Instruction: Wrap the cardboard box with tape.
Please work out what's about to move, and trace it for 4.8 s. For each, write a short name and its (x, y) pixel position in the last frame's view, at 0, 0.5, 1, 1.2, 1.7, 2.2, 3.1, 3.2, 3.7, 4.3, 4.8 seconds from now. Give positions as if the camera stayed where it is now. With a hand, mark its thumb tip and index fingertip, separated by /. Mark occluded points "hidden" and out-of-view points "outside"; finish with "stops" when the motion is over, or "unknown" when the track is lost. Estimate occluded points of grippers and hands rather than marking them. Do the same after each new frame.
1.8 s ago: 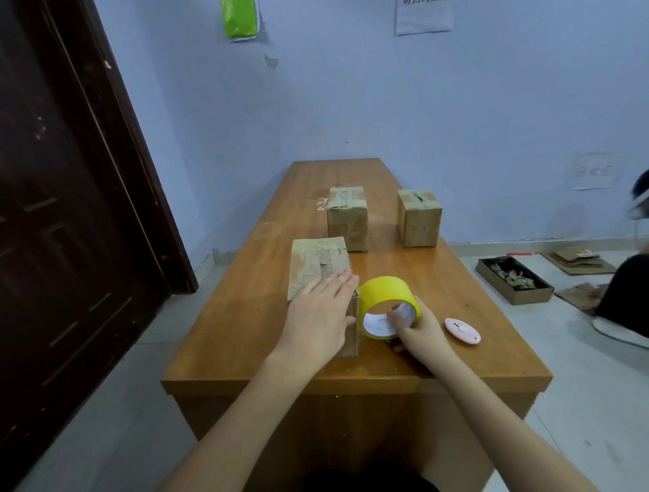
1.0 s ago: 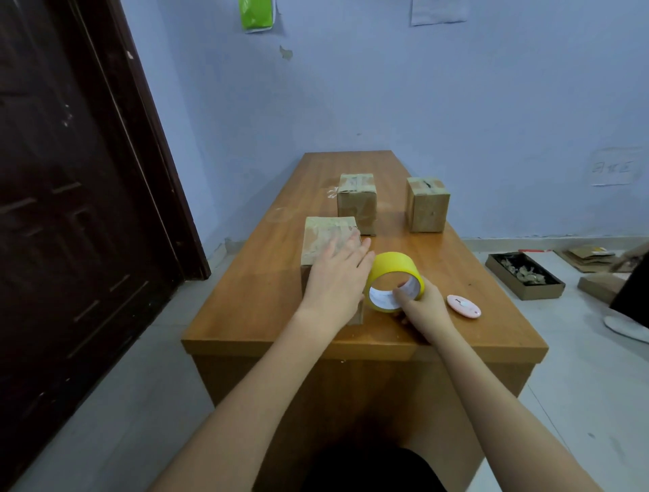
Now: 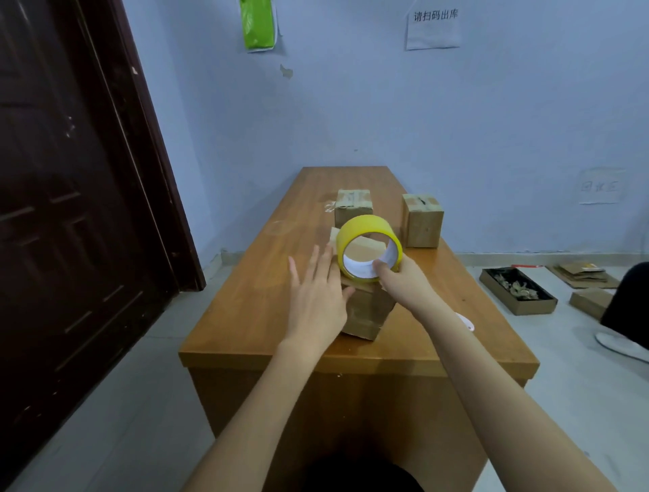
taped cardboard box: (363, 287) (347, 289) (350, 284) (351, 284) (350, 282) (351, 282) (349, 282) (347, 281) (353, 272) (338, 281) (329, 283)
yellow tape roll: (368, 249) (349, 247) (385, 253) (385, 252) (416, 277) (416, 303) (416, 302) (418, 302) (418, 268) (349, 243) (356, 246)
left hand: (352, 278)/(335, 246) (326, 308)/(313, 288) (357, 290)/(335, 247) (353, 309)/(333, 276) (361, 293)/(342, 253) (364, 291)/(342, 253) (384, 304)/(354, 249) (390, 306)/(395, 258) (389, 280)/(386, 237) (338, 282)/(320, 253) (327, 288)/(310, 260)
right hand: (376, 257)/(377, 268) (377, 240)/(378, 241) (394, 257)/(393, 252) (403, 254)/(399, 251) (418, 283)/(416, 282) (425, 303)/(421, 305) (422, 302)/(422, 303) (423, 304)/(423, 304) (411, 275)/(418, 265) (361, 246)/(365, 242) (371, 247)/(371, 241)

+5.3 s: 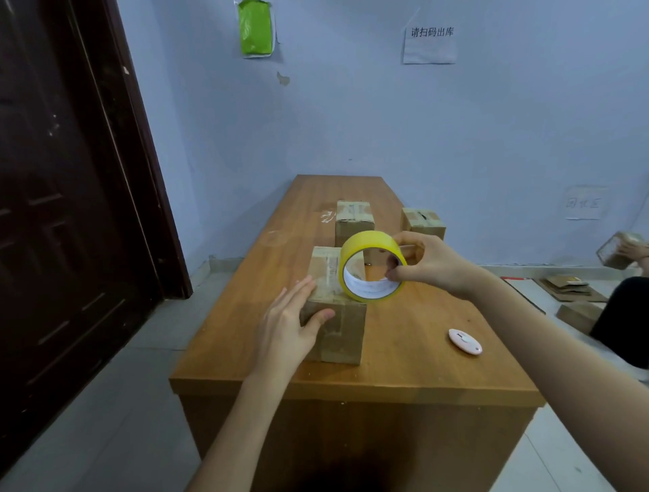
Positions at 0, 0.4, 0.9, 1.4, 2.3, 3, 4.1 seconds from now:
taped cardboard box: (336, 305) (336, 304) (336, 304) (334, 300) (362, 300) (340, 309) (348, 303)
yellow tape roll: (371, 267) (398, 281) (399, 313) (394, 313) (390, 262) (326, 274) (418, 292)
left hand: (333, 311)/(314, 279) (332, 310)/(314, 278) (336, 307)/(317, 274) (368, 313)/(361, 267) (375, 288)/(358, 246) (334, 316)/(302, 298) (357, 322)/(336, 288)
right hand: (388, 277)/(383, 260) (412, 285)/(399, 267) (413, 329)/(404, 308) (404, 321)/(397, 300) (396, 262)/(411, 224) (336, 268)/(308, 243) (413, 278)/(376, 280)

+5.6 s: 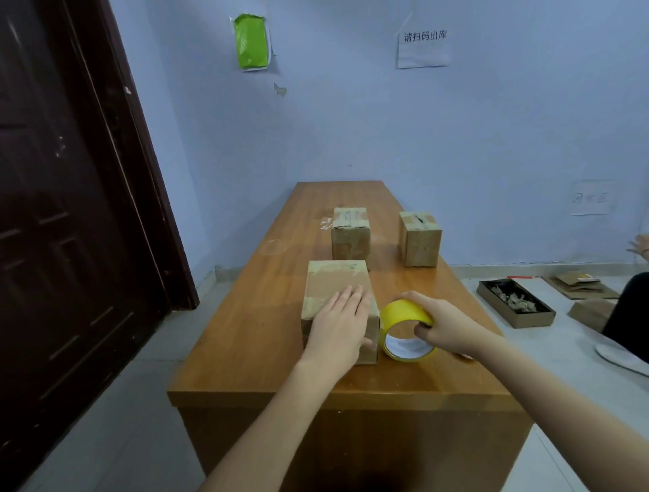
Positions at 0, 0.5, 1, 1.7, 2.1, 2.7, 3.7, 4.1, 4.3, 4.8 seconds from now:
taped cardboard box: (340, 305) (348, 305) (328, 314) (316, 314) (315, 313) (318, 312) (347, 318) (340, 323) (338, 323) (345, 322)
yellow tape roll: (407, 331) (403, 286) (344, 275) (361, 279) (378, 287) (374, 336) (359, 282) (335, 286) (354, 289) (375, 288)
left hand: (375, 330)/(370, 278) (364, 310)/(340, 263) (330, 305)/(311, 265) (317, 320)/(297, 289) (317, 316)/(300, 277) (325, 315)/(305, 272) (337, 319)/(311, 283) (327, 318)/(312, 284) (326, 327)/(315, 299) (340, 329)/(329, 291)
right hand: (415, 326)/(392, 300) (399, 297)/(399, 277) (353, 277)/(359, 269) (369, 277)/(356, 241) (387, 276)/(357, 259) (386, 326)/(359, 303) (367, 278)/(357, 240) (349, 285)/(325, 248) (367, 280)/(326, 255) (384, 281)/(346, 254)

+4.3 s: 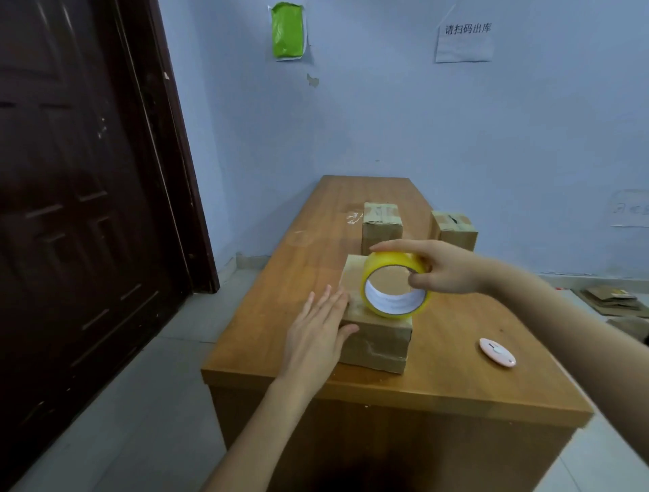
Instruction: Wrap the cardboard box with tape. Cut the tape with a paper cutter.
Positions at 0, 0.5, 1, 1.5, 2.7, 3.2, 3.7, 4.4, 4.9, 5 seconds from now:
yellow tape roll: (394, 284) (415, 285) (430, 287) (452, 299) (464, 344) (456, 343) (461, 342) (450, 340) stops
pink oval paper cutter: (497, 352) (497, 352) (497, 352) (497, 352) (497, 352) (497, 352) (497, 352) (500, 341) (502, 292) (496, 294)
left hand: (362, 320)/(349, 292) (374, 323)/(365, 285) (364, 336)/(357, 305) (415, 323)/(386, 269) (398, 320)/(390, 280) (418, 321)/(421, 294) (425, 322)/(408, 318) (423, 327)/(412, 331) (422, 328)/(410, 300) (419, 329)/(406, 299)
right hand: (407, 277)/(368, 248) (424, 279)/(387, 249) (444, 288)/(411, 254) (446, 289)/(429, 267) (444, 323)/(423, 307) (432, 326)/(427, 307) (446, 302)/(432, 300) (486, 341)/(506, 347) (486, 291)/(479, 297) (476, 287)/(476, 300)

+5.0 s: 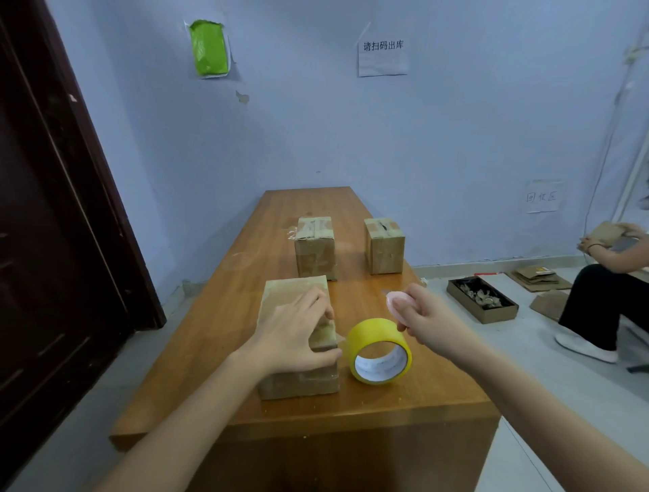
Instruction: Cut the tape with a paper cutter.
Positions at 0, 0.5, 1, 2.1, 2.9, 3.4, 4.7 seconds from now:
pink oval paper cutter: (401, 306) (344, 321) (344, 326) (367, 334) (428, 336) (422, 351) hidden
left hand: (343, 349)/(331, 319) (337, 360)/(330, 299) (339, 357)/(331, 298) (340, 354)/(329, 298) (342, 354)/(331, 297) (339, 355)/(329, 299) (328, 355)/(319, 301)
right hand: (393, 297)/(394, 310) (349, 303)/(350, 310) (349, 311)/(352, 318) (374, 316)/(371, 324) (424, 326)/(431, 328) (424, 327)/(433, 333) (368, 337)/(373, 338)

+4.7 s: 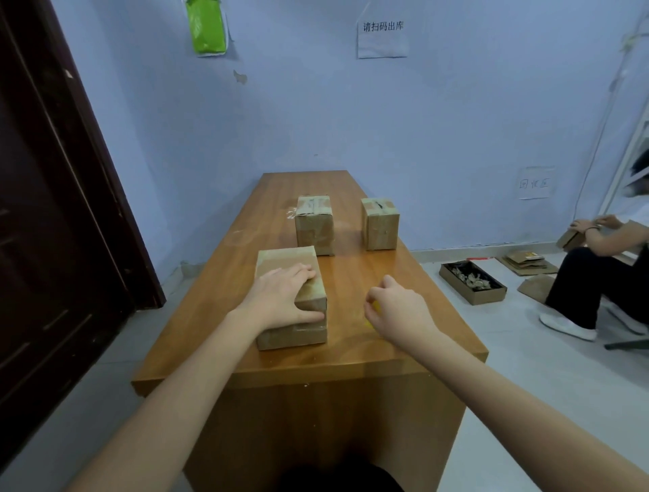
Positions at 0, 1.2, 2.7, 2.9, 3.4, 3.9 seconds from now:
taped cardboard box: (291, 296) (279, 305) (237, 272) (230, 250) (239, 241) (245, 226)
yellow tape roll: (373, 312) (387, 318) (387, 318) (387, 318) (387, 318) hidden
left hand: (328, 312)/(319, 267) (287, 303)/(266, 263) (222, 245)/(217, 261) (216, 225)/(212, 244) (226, 225)/(219, 237) (233, 211)/(224, 219)
right hand: (364, 297)/(368, 300) (301, 304)/(314, 280) (236, 255)/(261, 249) (236, 230)/(254, 228) (247, 231)/(255, 229) (252, 218)/(262, 217)

